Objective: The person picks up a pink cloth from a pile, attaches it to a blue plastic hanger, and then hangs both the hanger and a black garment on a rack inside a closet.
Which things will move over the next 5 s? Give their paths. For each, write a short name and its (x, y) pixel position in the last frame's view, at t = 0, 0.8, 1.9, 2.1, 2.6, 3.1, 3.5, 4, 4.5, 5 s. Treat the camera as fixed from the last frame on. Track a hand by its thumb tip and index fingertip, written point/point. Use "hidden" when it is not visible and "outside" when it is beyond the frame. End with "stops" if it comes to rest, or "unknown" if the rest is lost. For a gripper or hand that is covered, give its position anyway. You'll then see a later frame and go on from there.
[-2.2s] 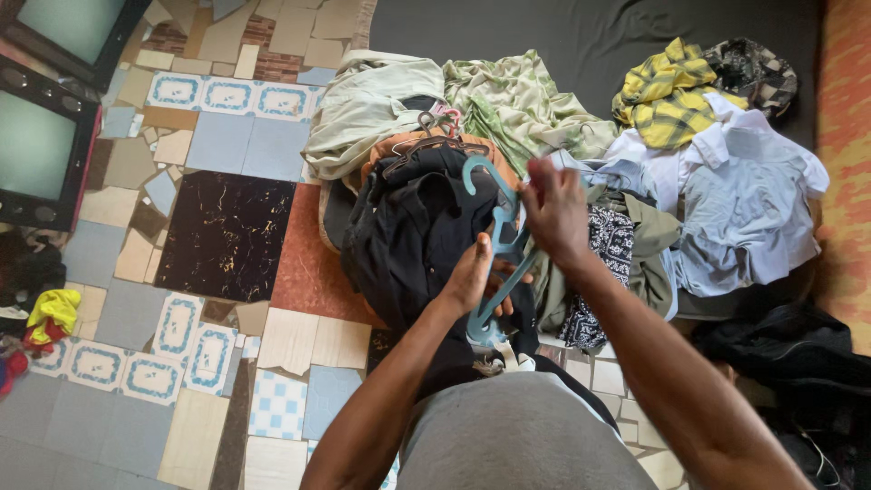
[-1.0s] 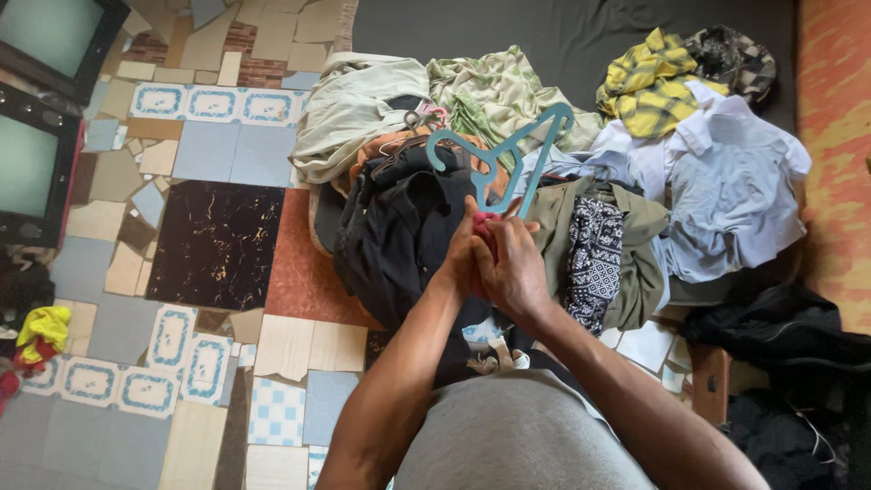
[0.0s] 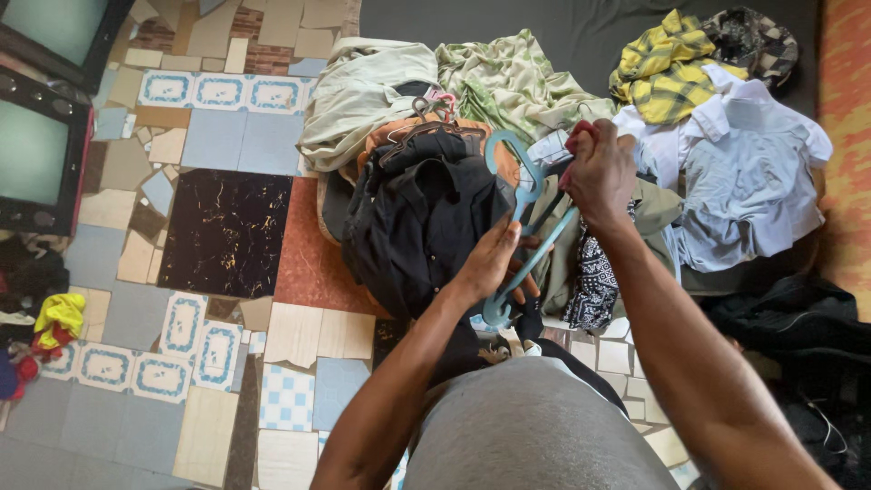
blue plastic hanger: (528, 218) (530, 210) (505, 150) (507, 146) (479, 139) (470, 145) (489, 137) (517, 183) (520, 203) (518, 145)
pink cloth: (577, 142) (604, 154) (516, 207) (506, 211) (489, 244) (463, 255) (491, 218) (563, 134) (548, 137) (512, 210)
left hand: (514, 224)/(524, 203) (506, 236)/(517, 208) (493, 168)/(502, 154) (482, 167)/(498, 157) (466, 156)/(488, 144) (448, 163)/(455, 144) (477, 180)/(475, 159) (502, 211)/(512, 184) (497, 206)/(526, 202) (465, 184)/(505, 190)
right hand: (582, 128)/(593, 123) (614, 122)/(607, 122) (498, 224)/(499, 204) (495, 237)/(495, 208) (480, 238)/(476, 219) (465, 269)/(471, 253) (479, 223)/(481, 210) (557, 133)/(565, 128) (542, 141)/(552, 135) (531, 174)/(511, 178)

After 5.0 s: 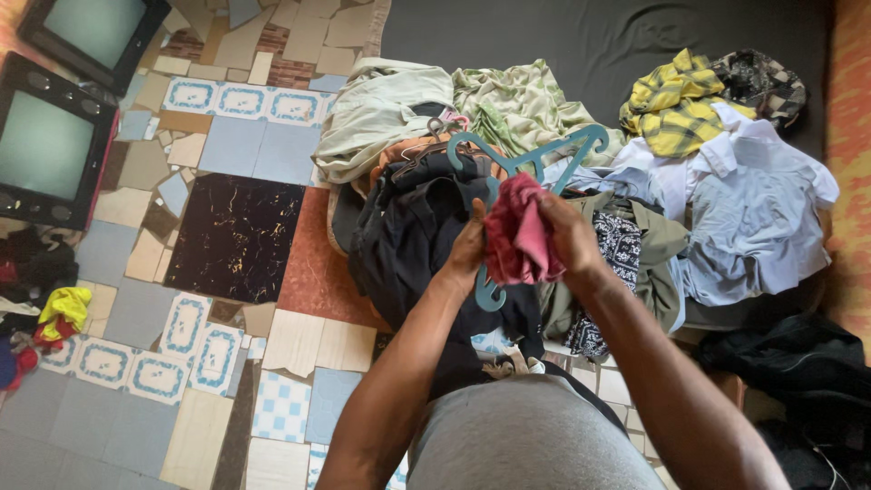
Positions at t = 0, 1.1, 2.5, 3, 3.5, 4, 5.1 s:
blue plastic hanger: (528, 169) (541, 181) (542, 233) (518, 177) (480, 175) (523, 232) (494, 185)
pink cloth: (520, 231) (532, 199) (596, 159) (528, 202) (477, 264) (551, 186) (621, 192)
left hand: (475, 204)/(513, 211) (486, 213)/(525, 213) (514, 242)/(529, 221) (497, 206)/(517, 201) (449, 185)/(493, 184) (512, 232)/(526, 223) (477, 227)/(483, 199)
right hand: (540, 197)/(520, 201) (508, 227)/(518, 205) (595, 164)/(601, 148) (528, 222)/(528, 204) (481, 293)/(476, 268) (550, 169)/(549, 167) (652, 167)/(639, 173)

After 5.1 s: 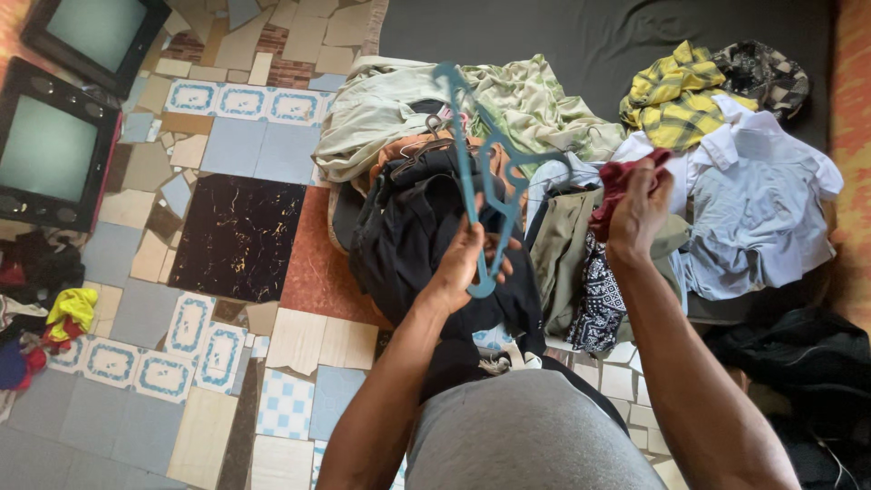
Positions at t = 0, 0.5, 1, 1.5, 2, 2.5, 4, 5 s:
blue plastic hanger: (491, 180) (500, 152) (527, 154) (571, 182) (498, 209) (519, 223) (487, 164) (532, 207)
pink cloth: (621, 185) (503, 228) (520, 198) (611, 153) (596, 207) (614, 168) (527, 213) (560, 138)
left hand: (475, 221)/(481, 194) (480, 202)/(491, 187) (521, 227)/(517, 207) (506, 266)/(532, 220) (451, 257)/(436, 224) (499, 256)/(491, 246) (450, 193)/(498, 205) (506, 217)/(533, 223)
right hand: (651, 159)/(638, 166) (492, 250)/(499, 228) (518, 181)/(522, 176) (634, 83)/(624, 114) (585, 166)/(584, 176) (605, 149)/(616, 151) (538, 191)/(531, 195) (563, 143)/(556, 141)

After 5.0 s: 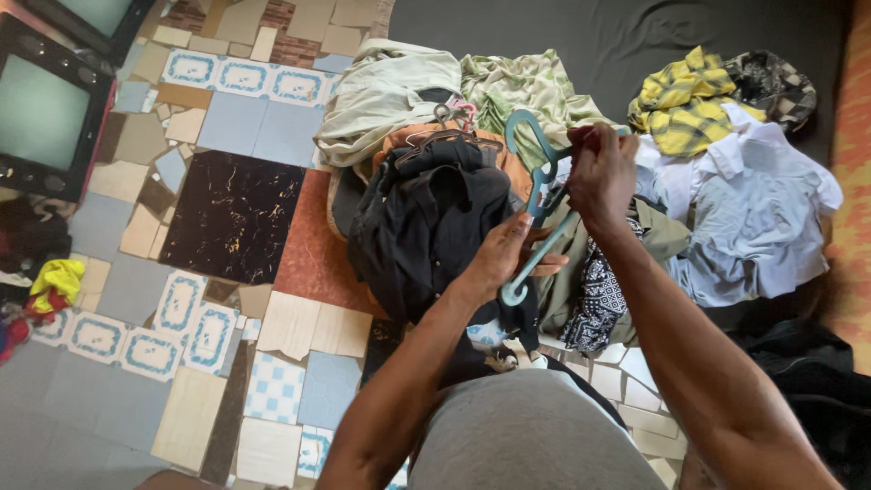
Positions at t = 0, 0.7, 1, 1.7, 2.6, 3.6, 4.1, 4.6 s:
blue plastic hanger: (547, 207) (550, 215) (563, 179) (560, 178) (546, 220) (542, 201) (512, 179) (518, 165)
pink cloth: (581, 139) (593, 151) (535, 191) (533, 191) (598, 155) (595, 197) (598, 178) (590, 190)
left hand: (521, 215)/(546, 224) (526, 231)/(538, 209) (512, 221)/(535, 221) (519, 224)/(534, 222) (517, 231)/(529, 207) (505, 218)/(522, 206) (508, 227)/(507, 201) (523, 237)/(473, 177)
right hand: (584, 144)/(576, 142) (582, 157)/(591, 152) (526, 209)/(572, 170) (528, 206)/(529, 198) (595, 161)/(590, 148) (598, 182)/(591, 182) (651, 158)/(586, 151) (578, 180)/(573, 176)

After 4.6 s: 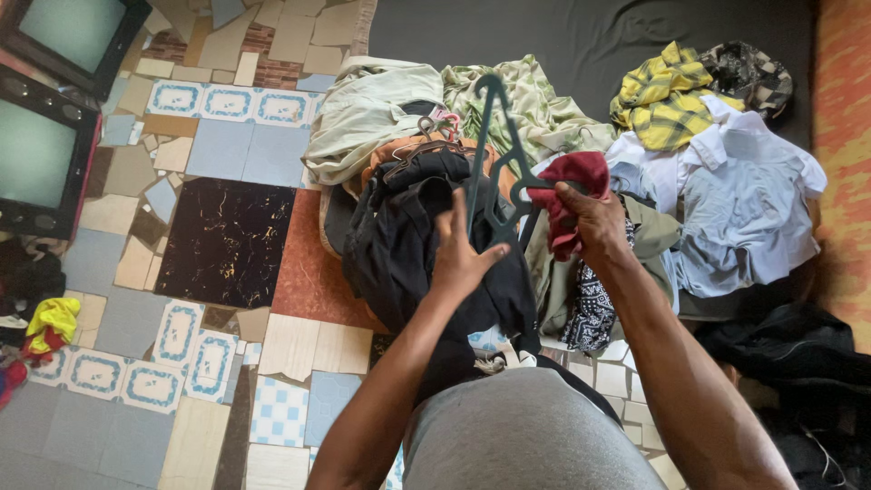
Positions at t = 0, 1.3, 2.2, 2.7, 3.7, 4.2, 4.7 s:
blue plastic hanger: (498, 174) (480, 168) (501, 221) (497, 239) (538, 221) (467, 233) (436, 210)
pink cloth: (572, 193) (498, 240) (553, 274) (589, 220) stops
black collared shirt: (422, 253) (422, 253) (422, 253) (422, 253) (422, 253) (422, 253) (444, 256)
left hand: (509, 245)/(455, 188) (486, 190)/(471, 193) (496, 261)/(499, 253) (495, 273)/(498, 266) (498, 242)/(508, 236) (435, 202)/(435, 197) (419, 199)/(413, 199)
right hand: (559, 185)/(553, 181) (481, 240)/(485, 235) (553, 281)/(552, 272) (590, 226)/(594, 215) (537, 221)/(548, 197) (487, 216)/(486, 218) (452, 185)/(450, 189)

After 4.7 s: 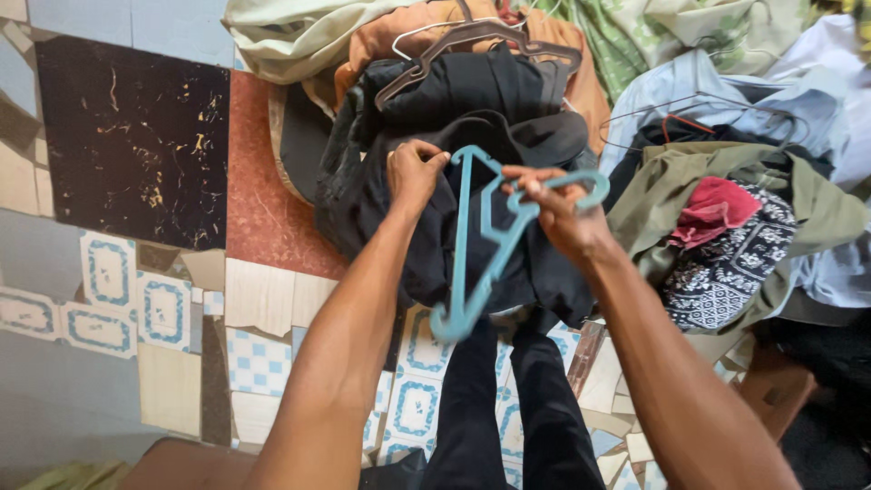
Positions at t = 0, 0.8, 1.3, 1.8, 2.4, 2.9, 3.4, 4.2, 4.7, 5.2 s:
blue plastic hanger: (490, 229) (520, 212) (524, 196) (534, 201) (526, 206) (504, 251) (494, 264) (526, 298) (545, 457) outside
pink cloth: (712, 210) (712, 210) (712, 210) (712, 210) (712, 210) (712, 210) (712, 210) (698, 209) (661, 335) outside
black collared shirt: (470, 215) (485, 216) (483, 218) (494, 226) (487, 226) (484, 237) (486, 234) (510, 252) (515, 333) (494, 436)
left hand: (445, 158)/(435, 153) (434, 217)/(434, 203) (445, 260)/(447, 247) (431, 258)/(417, 217) (464, 277)/(439, 257) (505, 249)/(502, 225) (520, 284)/(515, 271) (533, 307)/(532, 296) (554, 454)/(559, 443) outside
right hand: (530, 186)/(519, 182) (559, 186)/(567, 188) (538, 191)/(550, 183) (566, 190)/(572, 187) (536, 199)/(544, 197) (504, 244)/(503, 233) (562, 262)/(552, 247) (705, 226)/(708, 213) (690, 339)/(705, 338) (694, 463)/(695, 440)

